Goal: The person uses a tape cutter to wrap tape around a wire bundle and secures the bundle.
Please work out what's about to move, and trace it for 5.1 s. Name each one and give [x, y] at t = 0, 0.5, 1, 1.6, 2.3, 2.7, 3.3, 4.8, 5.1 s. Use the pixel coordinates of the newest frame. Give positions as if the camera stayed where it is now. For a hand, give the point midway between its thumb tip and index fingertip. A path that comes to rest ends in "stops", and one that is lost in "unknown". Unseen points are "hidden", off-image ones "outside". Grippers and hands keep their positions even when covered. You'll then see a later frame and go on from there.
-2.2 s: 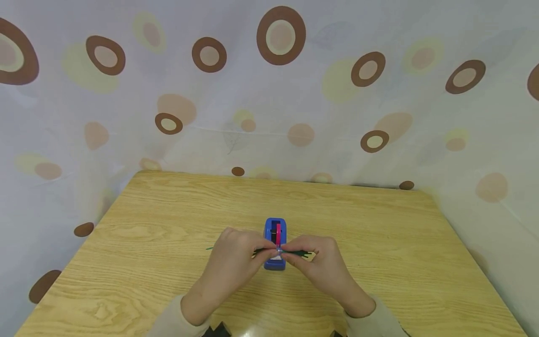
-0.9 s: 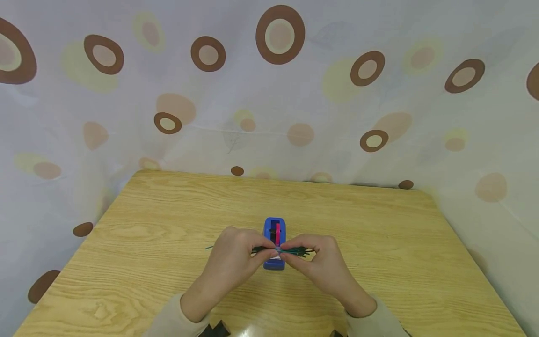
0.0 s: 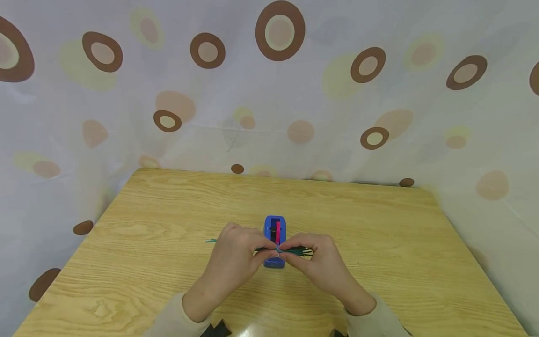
green wire bundle: [273, 249] [274, 248] [273, 249] [273, 249] [272, 248] [273, 249] [273, 252] [272, 279] [272, 284]
left hand: [284, 250] [284, 249] [285, 250] [284, 250] [283, 249] [285, 250] [284, 250] [277, 278] [276, 282]
right hand: [284, 251] [285, 250] [286, 251] [285, 250] [286, 249] [287, 250] [287, 253] [289, 279] [289, 284]

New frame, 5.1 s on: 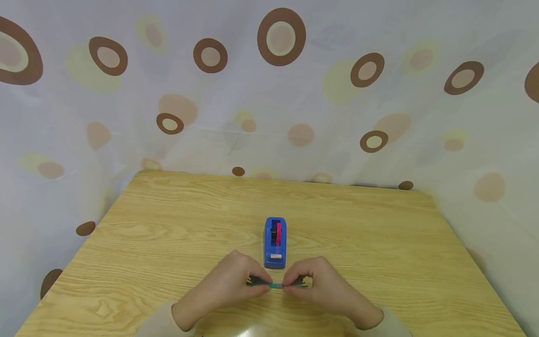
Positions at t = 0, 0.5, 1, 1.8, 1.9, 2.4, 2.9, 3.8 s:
green wire bundle: [273, 286] [271, 295] [270, 301] [269, 307] [269, 307] [268, 308] stops
left hand: [277, 283] [274, 292] [273, 297] [272, 304] [272, 304] [272, 305] [271, 306] [272, 293]
right hand: [289, 285] [288, 294] [287, 299] [285, 304] [285, 304] [286, 304] [286, 305] [286, 293]

